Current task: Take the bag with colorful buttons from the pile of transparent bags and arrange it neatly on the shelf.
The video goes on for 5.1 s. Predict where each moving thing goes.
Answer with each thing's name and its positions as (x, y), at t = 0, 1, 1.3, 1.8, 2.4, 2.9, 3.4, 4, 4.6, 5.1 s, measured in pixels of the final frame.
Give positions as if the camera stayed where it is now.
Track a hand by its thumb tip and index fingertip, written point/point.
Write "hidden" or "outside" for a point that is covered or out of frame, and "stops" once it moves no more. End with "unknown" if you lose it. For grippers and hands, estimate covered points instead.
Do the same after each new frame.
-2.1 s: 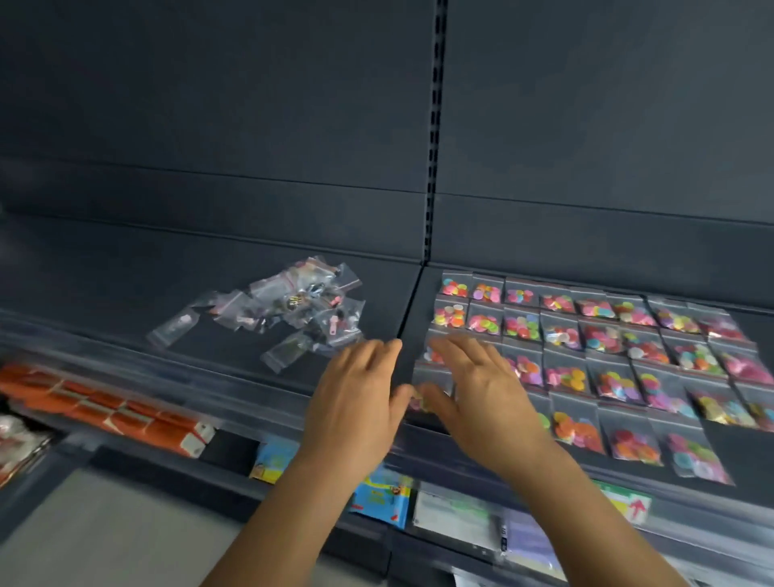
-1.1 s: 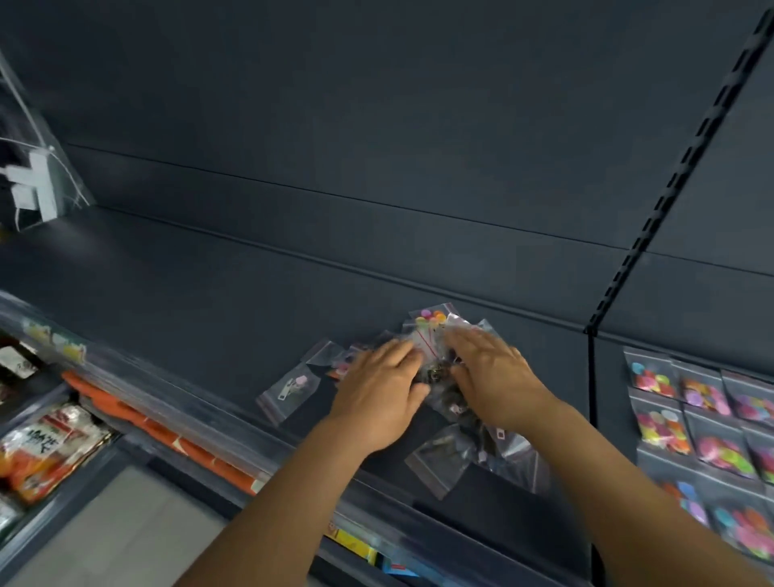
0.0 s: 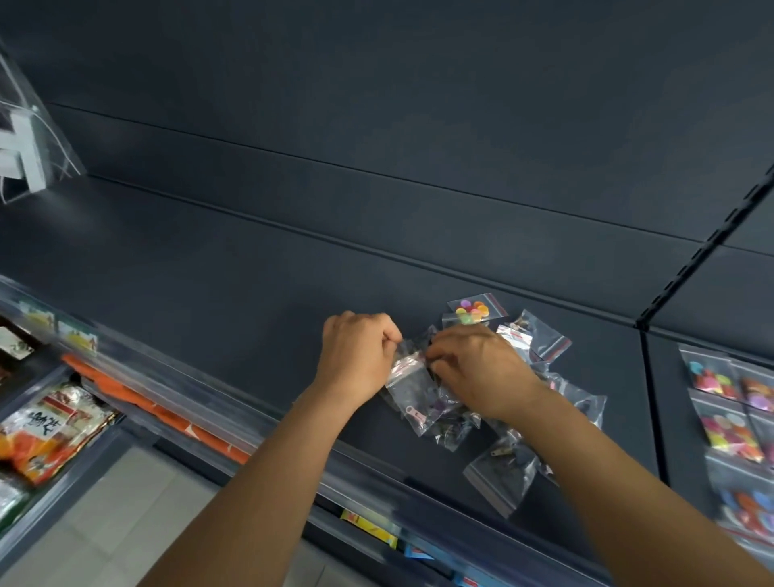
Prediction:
bag of colorful buttons: hidden (438, 298) (453, 295) (452, 287) (579, 359) outside outside outside outside outside
bag of colorful buttons: (474, 310) (474, 310) (474, 314) (490, 280) (616, 366) outside outside outside outside outside
left hand: (389, 335)/(400, 337) (430, 284)/(434, 290) (443, 282)/(449, 286) (444, 277)/(449, 278) (575, 345)/(604, 351) outside outside outside outside outside
right hand: (436, 356)/(422, 354) (493, 281)/(483, 282) (494, 311)/(501, 298) (505, 273)/(506, 271) (622, 334)/(659, 304) outside outside outside outside outside

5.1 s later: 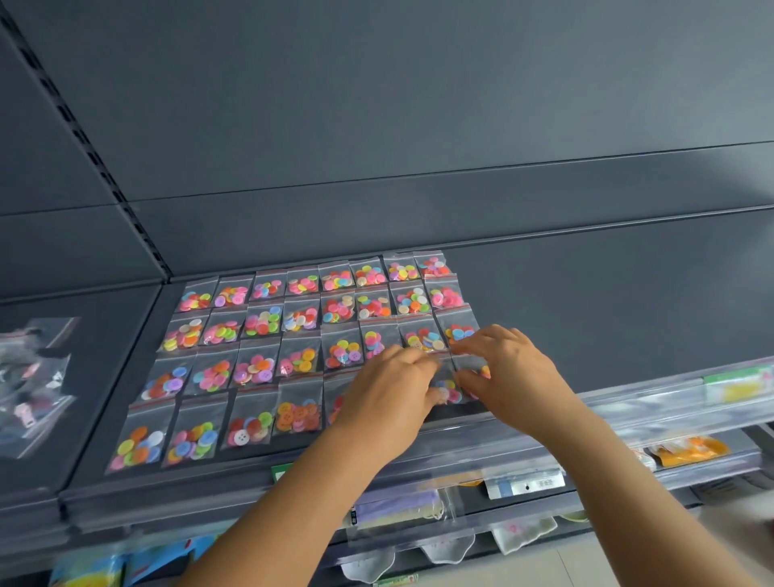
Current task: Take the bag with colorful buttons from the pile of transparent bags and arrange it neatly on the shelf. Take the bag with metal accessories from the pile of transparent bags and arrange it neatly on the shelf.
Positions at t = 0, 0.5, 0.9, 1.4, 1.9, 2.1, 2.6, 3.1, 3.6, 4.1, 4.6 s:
clear bag of metal accessories with a pink piece: (24, 414) (24, 414) (24, 414) (24, 414) (28, 418) (20, 417) (10, 359) (201, 332) (519, 346) (681, 294) (660, 224)
clear bag of metal accessories: hidden hidden hidden (6, 377) (8, 381) (20, 374) (41, 334) (219, 328) (573, 367) (716, 321) (687, 238)
left hand: (443, 380)/(441, 350) (282, 368)/(271, 316) (74, 394)/(66, 344) outside (36, 402)/(35, 382) (32, 402)/(22, 399) (19, 360)/(20, 336) (212, 330)/(222, 327) (504, 327)/(507, 331) (656, 282)/(659, 285) (640, 219)/(641, 222)
right hand: (457, 368)/(448, 344) (283, 371)/(284, 316) (106, 388)/(112, 340) (21, 388)/(44, 333) (27, 381)/(29, 378) (48, 364)/(40, 366) (83, 331)/(52, 326) (230, 315)/(223, 322) (569, 356)/(574, 345) (698, 316)/(712, 310) (670, 229)/(667, 223)

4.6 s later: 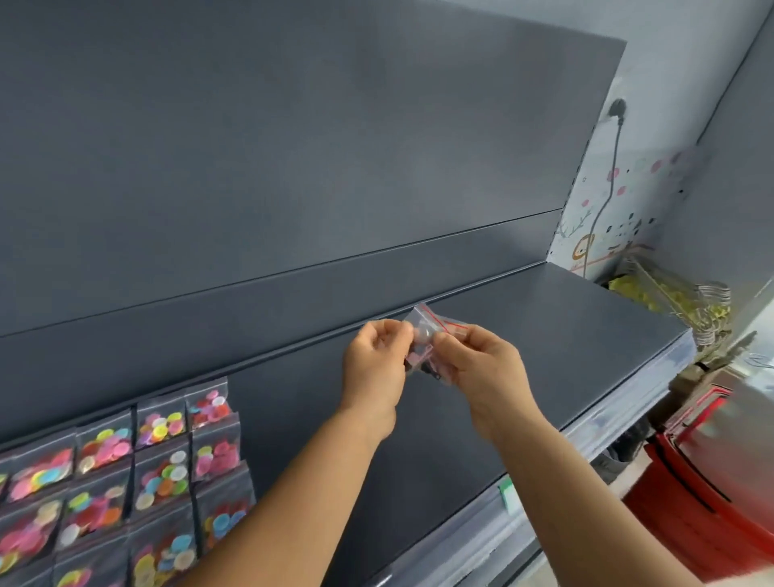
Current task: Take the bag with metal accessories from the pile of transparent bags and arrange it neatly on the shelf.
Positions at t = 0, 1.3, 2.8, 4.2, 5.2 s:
clear bag of metal accessories with a pink piece: (422, 334) (354, 357) (352, 347) stops
clear bag of metal accessories: (443, 352) (384, 343) (376, 338) hidden hidden
left hand: (408, 327)/(408, 331) (339, 351)/(328, 337) (353, 363)/(330, 333) unknown
right hand: (432, 338)/(426, 335) (391, 333)/(379, 318) (372, 357)/(361, 339) unknown

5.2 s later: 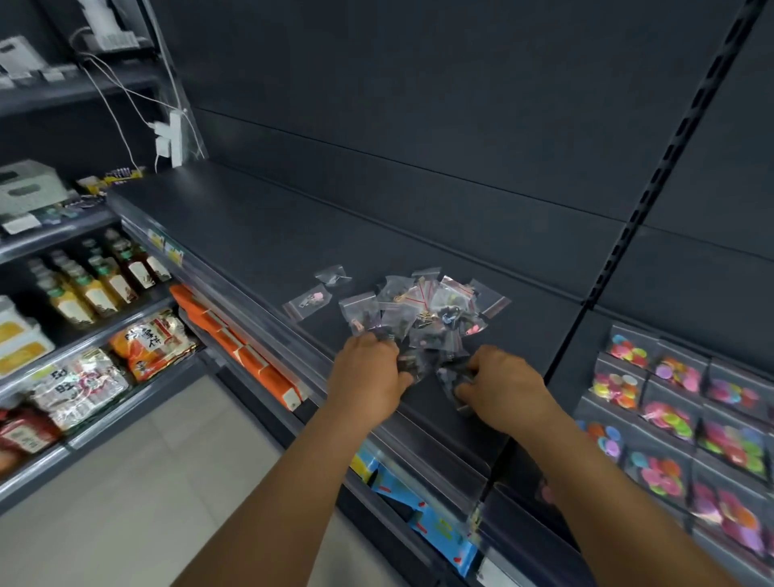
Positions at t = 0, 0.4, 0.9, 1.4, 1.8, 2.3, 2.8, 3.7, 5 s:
clear bag of metal accessories: (409, 362) (419, 351) (488, 371) outside hidden hidden hidden hidden hidden
clear bag of metal accessories: (455, 380) (460, 374) (536, 379) outside hidden hidden hidden hidden hidden
left hand: (411, 367)/(397, 351) (414, 351)/(411, 347) (498, 346)/(509, 349) outside unknown
right hand: (458, 382)/(472, 367) (481, 366)/(480, 367) (550, 359)/(534, 367) outside unknown

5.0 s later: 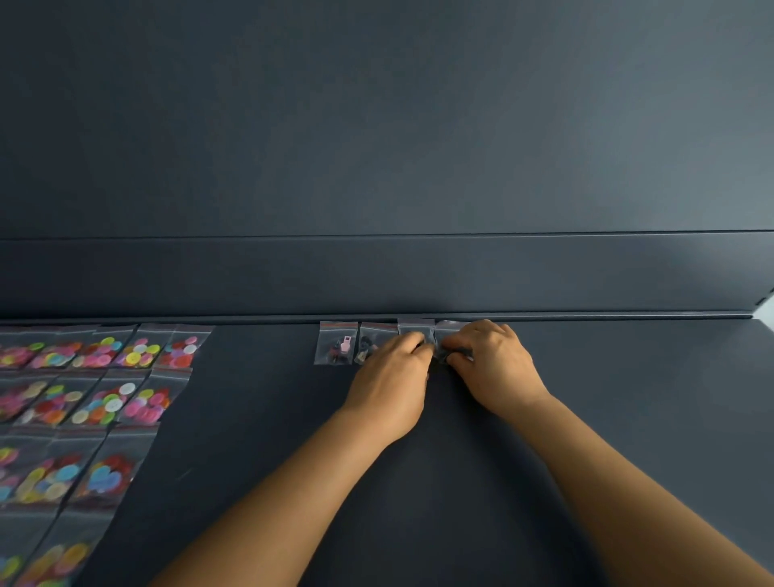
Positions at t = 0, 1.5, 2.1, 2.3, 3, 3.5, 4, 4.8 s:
left hand: (421, 364)/(430, 342) outside outside outside outside outside outside outside
right hand: (453, 351)/(444, 351) outside outside outside outside outside outside outside

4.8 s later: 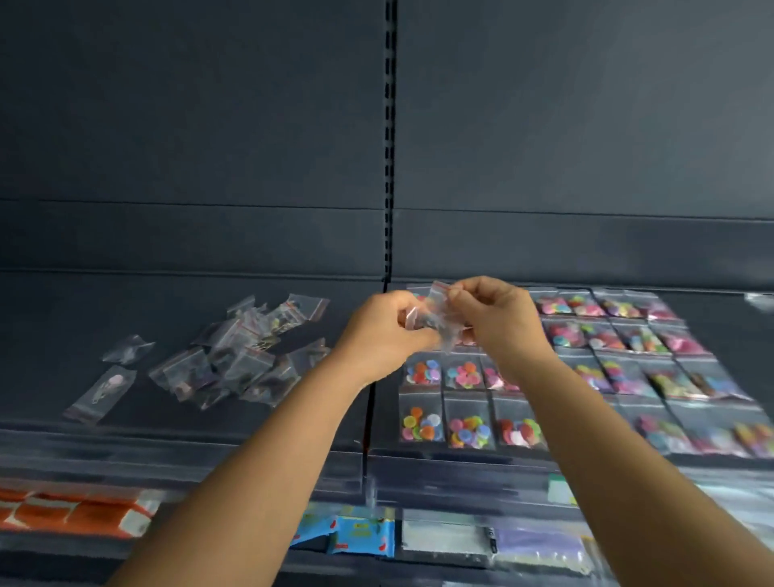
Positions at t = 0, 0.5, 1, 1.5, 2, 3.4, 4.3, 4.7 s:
clear bag of metal accessories: (424, 317) (705, 334) outside outside outside outside outside outside
clear bag of metal accessories: (445, 313) (747, 349) outside outside outside outside outside hidden
left hand: (443, 336)/(432, 322) (731, 344)/(727, 352) outside outside outside outside outside outside
right hand: (450, 291)/(445, 303) (744, 322)/(740, 332) outside outside outside outside outside outside

